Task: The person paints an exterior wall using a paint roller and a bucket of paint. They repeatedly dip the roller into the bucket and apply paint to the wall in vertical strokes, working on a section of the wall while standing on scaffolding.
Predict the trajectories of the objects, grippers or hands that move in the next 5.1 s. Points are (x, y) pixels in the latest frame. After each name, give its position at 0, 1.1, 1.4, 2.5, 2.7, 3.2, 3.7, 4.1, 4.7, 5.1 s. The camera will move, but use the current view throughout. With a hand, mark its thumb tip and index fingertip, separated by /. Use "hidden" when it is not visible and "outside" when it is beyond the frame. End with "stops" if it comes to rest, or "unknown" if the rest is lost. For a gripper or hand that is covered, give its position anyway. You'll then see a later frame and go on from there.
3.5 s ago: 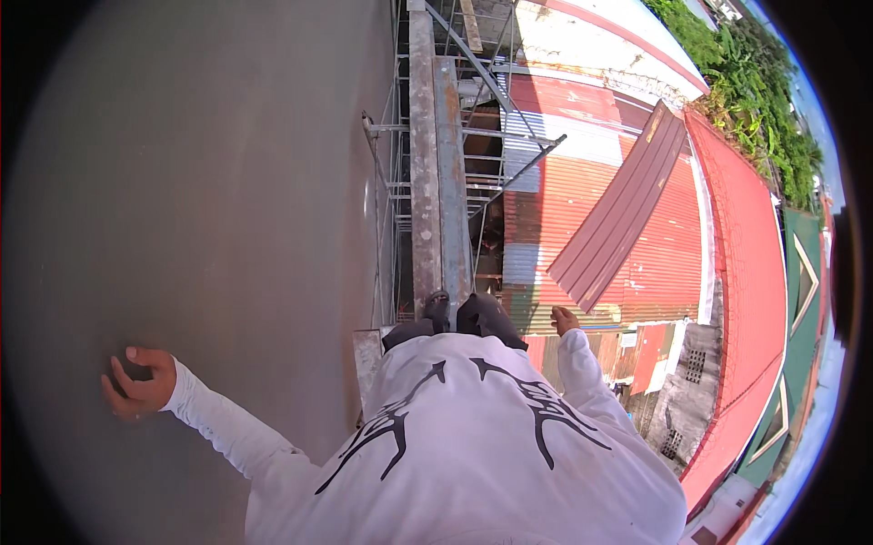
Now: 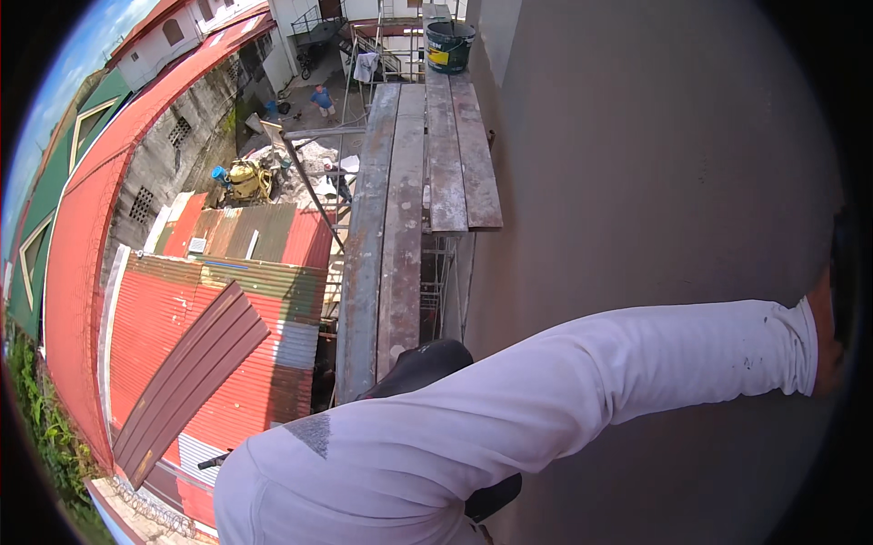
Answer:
small hand trowel with pale handle: hidden outside outside outside (595, 541) hidden hidden hidden hidden hidden

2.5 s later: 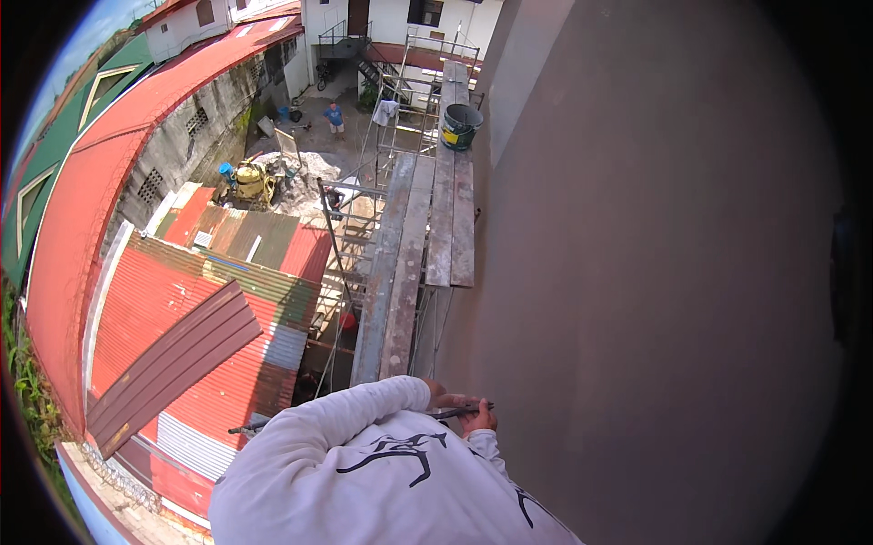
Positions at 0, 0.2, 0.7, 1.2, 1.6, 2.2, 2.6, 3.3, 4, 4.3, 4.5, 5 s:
small hand trowel with pale handle: (460, 410) (472, 400) (601, 439) (623, 474) (623, 474) (613, 470) (516, 437) (456, 411) (455, 416) (464, 425) (465, 430) (468, 440)
left hand: (462, 402)/(442, 401) (455, 393)/(435, 391) (388, 358)/(372, 369) (333, 386)/(321, 397) (348, 370)/(331, 383) (339, 381)/(322, 387) (381, 367)/(362, 371) (432, 421)/(432, 399) (433, 417)/(432, 392) (418, 403)/(406, 385) stops
right hand: (489, 399)/(477, 399) (520, 398)/(508, 394) (668, 420)/(647, 420) (679, 452)/(683, 442) (677, 453)/(681, 446) (665, 446)/(670, 437) (510, 404)/(517, 396) (450, 413)/(459, 408) (451, 420)/(463, 416) (466, 430)/(475, 431) (471, 437)/(478, 439) (468, 443)/(476, 446)

